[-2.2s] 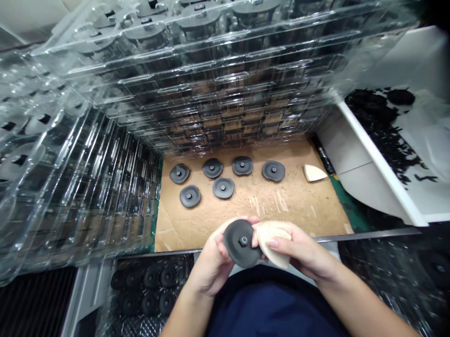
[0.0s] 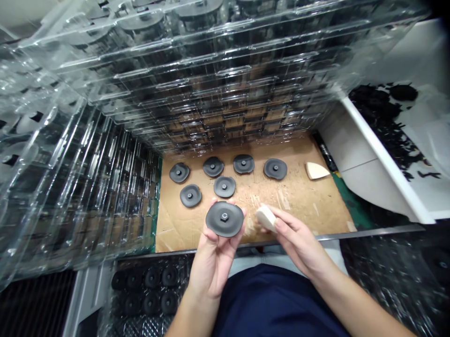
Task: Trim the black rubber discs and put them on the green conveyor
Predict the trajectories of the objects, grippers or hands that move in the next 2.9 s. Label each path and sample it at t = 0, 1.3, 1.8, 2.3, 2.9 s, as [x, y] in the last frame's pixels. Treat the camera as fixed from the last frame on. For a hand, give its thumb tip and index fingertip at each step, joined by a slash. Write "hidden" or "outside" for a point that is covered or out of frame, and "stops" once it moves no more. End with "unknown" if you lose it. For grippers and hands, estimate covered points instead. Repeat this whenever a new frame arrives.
black rubber disc: [225, 219] [240, 243] [232, 243] [230, 231] [229, 234]
white wedge-shaped sponge: [266, 218] [266, 217] [266, 230] [263, 213] [259, 258]
left hand: [208, 226]/[211, 199] [221, 241]/[228, 215] [217, 247]/[224, 214] [232, 247]/[211, 213] [239, 251]/[205, 219]
right hand: [273, 218]/[262, 207] [268, 233]/[250, 230] [268, 236]/[250, 230] [265, 239]/[249, 229] [261, 249]/[248, 233]

